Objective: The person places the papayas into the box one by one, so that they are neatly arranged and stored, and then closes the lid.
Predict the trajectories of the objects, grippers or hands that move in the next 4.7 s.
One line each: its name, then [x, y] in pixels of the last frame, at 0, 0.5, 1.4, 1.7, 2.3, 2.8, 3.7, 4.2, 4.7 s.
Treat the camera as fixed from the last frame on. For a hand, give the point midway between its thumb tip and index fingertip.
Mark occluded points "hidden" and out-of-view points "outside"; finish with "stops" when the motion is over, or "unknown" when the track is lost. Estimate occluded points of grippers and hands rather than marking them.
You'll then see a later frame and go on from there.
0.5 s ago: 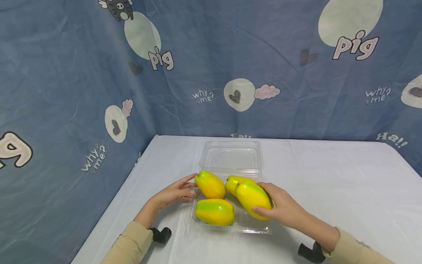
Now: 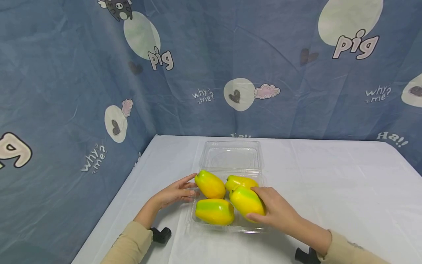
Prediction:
clear plastic clamshell box: [231, 185] [231, 185] [231, 185] [231, 185] [231, 185] [231, 184] [231, 181] [231, 178] [231, 175]
right hand: [241, 201] [238, 207] [241, 206] [249, 187] [259, 154] [256, 158] [255, 155] [256, 151] [256, 147]

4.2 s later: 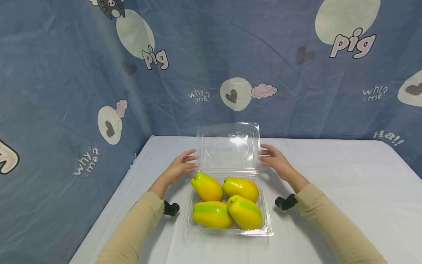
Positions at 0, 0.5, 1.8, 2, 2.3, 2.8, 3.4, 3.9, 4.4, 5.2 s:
clear plastic clamshell box: [228, 179] [228, 177] [227, 188] [227, 192] [227, 199] [226, 201] [226, 203] stops
left hand: [191, 157] [188, 155] [178, 159] [175, 163] [172, 170] [174, 191] [179, 206] [180, 211] [183, 228] [183, 231]
right hand: [253, 152] [254, 148] [263, 160] [264, 166] [264, 176] [264, 198] [261, 221] [262, 225] [261, 230] [258, 237]

